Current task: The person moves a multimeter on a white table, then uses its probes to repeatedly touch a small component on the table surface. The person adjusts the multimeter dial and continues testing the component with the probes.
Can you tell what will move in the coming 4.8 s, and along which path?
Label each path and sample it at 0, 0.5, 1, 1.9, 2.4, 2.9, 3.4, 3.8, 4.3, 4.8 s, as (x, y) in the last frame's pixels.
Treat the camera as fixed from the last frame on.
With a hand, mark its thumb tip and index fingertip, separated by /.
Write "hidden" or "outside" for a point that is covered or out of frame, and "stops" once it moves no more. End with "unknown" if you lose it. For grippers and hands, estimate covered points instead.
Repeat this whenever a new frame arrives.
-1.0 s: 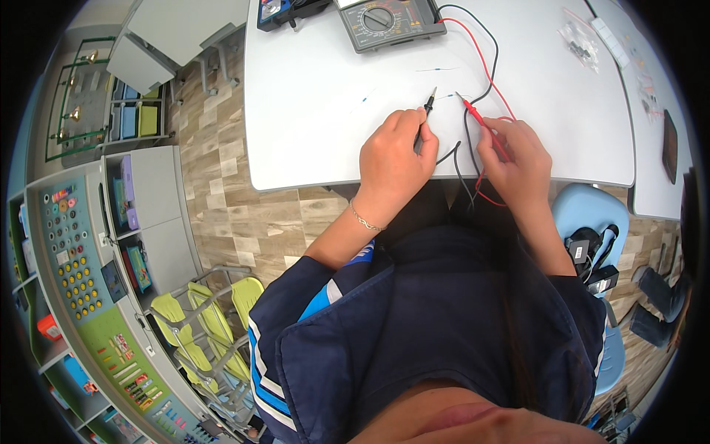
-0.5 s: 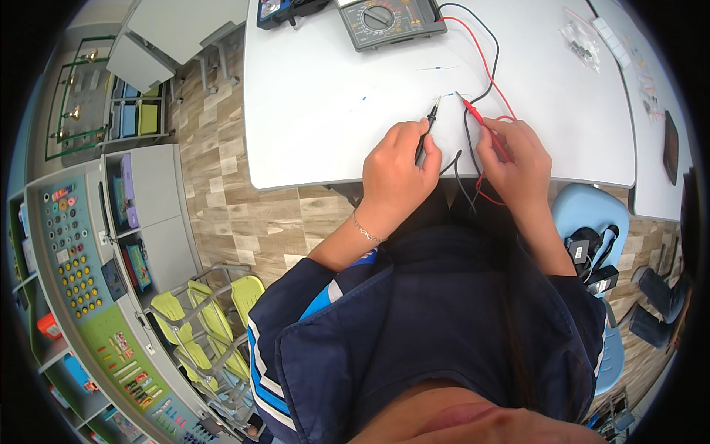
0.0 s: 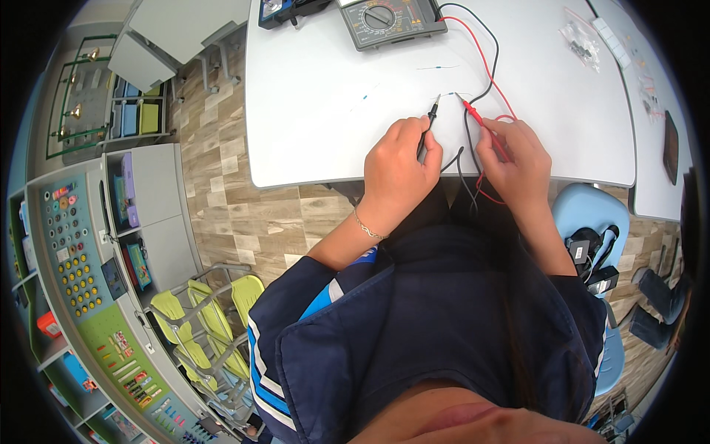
black test probe: (430, 118) (431, 117) (432, 116) (432, 115) (432, 116) (432, 115) (428, 121) (450, 101) (510, 89) hidden
red test probe: (478, 118) (478, 117) (478, 118) (477, 118) (477, 118) (477, 118) (481, 111) (481, 107) (514, 120) hidden
left hand: (428, 135)/(425, 122) (429, 133)/(426, 122) (430, 133)/(425, 123) (430, 134)/(426, 123) (431, 134)/(426, 123) (430, 133)/(426, 122) (428, 132)/(424, 114) (449, 135)/(439, 109) (495, 118)/(498, 93) (343, 6)/(312, 2)
right hand: (486, 130)/(489, 122) (486, 130)/(487, 122) (485, 131)/(486, 123) (486, 130)/(486, 122) (484, 130)/(486, 122) (484, 130)/(485, 122) (487, 127)/(493, 100) (489, 132)/(492, 107) (508, 125)/(512, 94) unknown

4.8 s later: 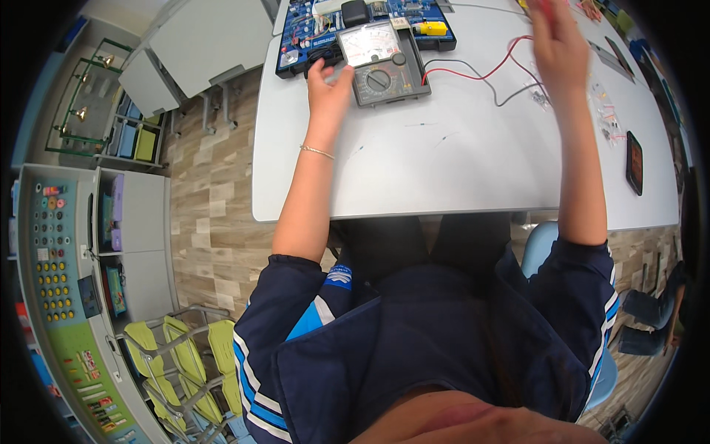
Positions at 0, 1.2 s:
red test probe: (545, 9) (410, 40)
left hand: (351, 66)/(325, 59) (378, 81)/(351, 65)
right hand: (520, 5)/outside (402, 49)/(405, 55)

